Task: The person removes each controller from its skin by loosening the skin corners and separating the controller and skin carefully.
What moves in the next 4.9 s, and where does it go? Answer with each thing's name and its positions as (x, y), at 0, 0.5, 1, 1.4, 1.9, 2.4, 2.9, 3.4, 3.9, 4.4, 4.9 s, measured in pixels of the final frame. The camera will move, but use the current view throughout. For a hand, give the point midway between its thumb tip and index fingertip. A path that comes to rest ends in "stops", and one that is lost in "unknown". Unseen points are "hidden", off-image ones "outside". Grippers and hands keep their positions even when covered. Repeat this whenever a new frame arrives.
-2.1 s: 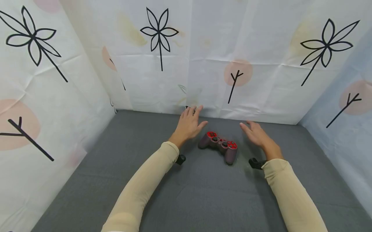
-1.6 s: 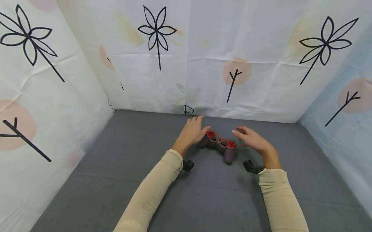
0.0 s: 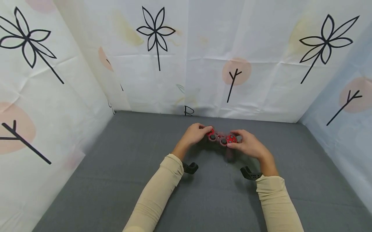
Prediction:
red game controller in gray silicone skin: (221, 139) (216, 129) (216, 124) (216, 124) (217, 127) (217, 129) (219, 133) (215, 129) (219, 126) stops
left hand: (208, 128) (209, 120) (213, 116) (213, 117) (215, 121) (215, 124) (217, 126) (213, 122) (217, 123) (219, 124) (220, 128)
right hand: (229, 139) (227, 129) (227, 124) (228, 122) (226, 128) (227, 134) (227, 141) (226, 129) (231, 121) (231, 123) (234, 125)

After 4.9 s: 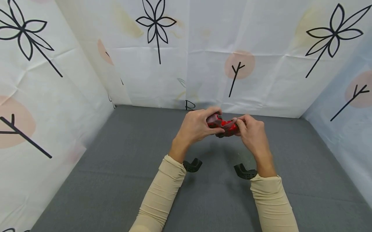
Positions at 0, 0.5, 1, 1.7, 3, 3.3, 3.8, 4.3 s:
red game controller in gray silicone skin: (223, 124) (223, 125) (223, 123) (218, 116) (214, 117) (209, 113) (215, 117) (221, 120)
left hand: (222, 124) (222, 125) (222, 121) (215, 112) (208, 104) (203, 102) (210, 106) (216, 110)
right hand: (236, 120) (236, 119) (238, 116) (236, 114) (234, 116) (228, 113) (230, 113) (231, 113)

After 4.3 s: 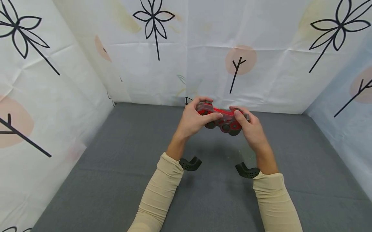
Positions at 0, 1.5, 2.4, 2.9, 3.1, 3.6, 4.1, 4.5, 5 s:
red game controller in gray silicone skin: (221, 118) (234, 127) (234, 133) (232, 133) (233, 133) (235, 130) (238, 124) (236, 123) (236, 119)
left hand: (216, 108) (226, 126) (223, 127) (218, 126) (218, 124) (215, 121) (216, 119) (213, 119) (212, 119)
right hand: (231, 111) (240, 117) (240, 123) (238, 125) (239, 124) (244, 119) (251, 116) (252, 116) (254, 114)

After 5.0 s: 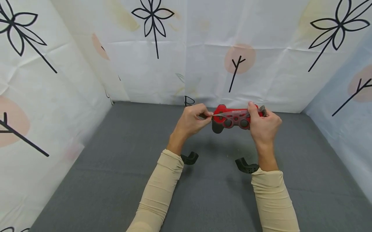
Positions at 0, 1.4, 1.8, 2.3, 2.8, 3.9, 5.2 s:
red game controller in gray silicone skin: (235, 118) (233, 117) (231, 116) (226, 115) (221, 113) (219, 108) (220, 114)
left hand: (211, 118) (222, 113) (224, 115) (218, 112) (215, 110) (211, 105) (214, 112)
right hand: (254, 113) (252, 113) (248, 110) (245, 106) (240, 107) (243, 105) (232, 117)

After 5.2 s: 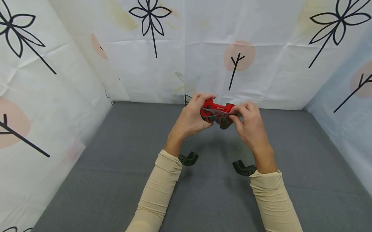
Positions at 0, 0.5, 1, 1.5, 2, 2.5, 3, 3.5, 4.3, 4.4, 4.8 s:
red game controller in gray silicone skin: (219, 113) (221, 117) (220, 112) (221, 110) (223, 108) (222, 105) (221, 108) (219, 108) (216, 112) stops
right hand: (231, 115) (232, 120) (240, 108) (240, 104) (249, 100) (248, 96) (244, 102) (232, 105) (226, 116) stops

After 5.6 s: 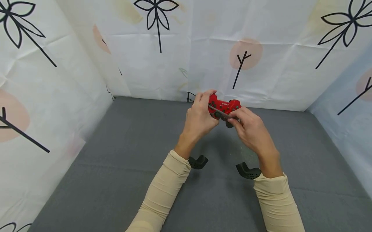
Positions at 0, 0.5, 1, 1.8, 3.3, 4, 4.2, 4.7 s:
red game controller in gray silicone skin: (224, 109) (221, 106) (214, 99) (221, 98) (225, 104) (225, 100) (224, 98) (224, 103)
left hand: (216, 104) (214, 102) (206, 96) (214, 95) (217, 99) stops
right hand: (230, 121) (229, 118) (222, 112) (220, 113) (253, 99) (255, 102) (258, 102) (251, 99)

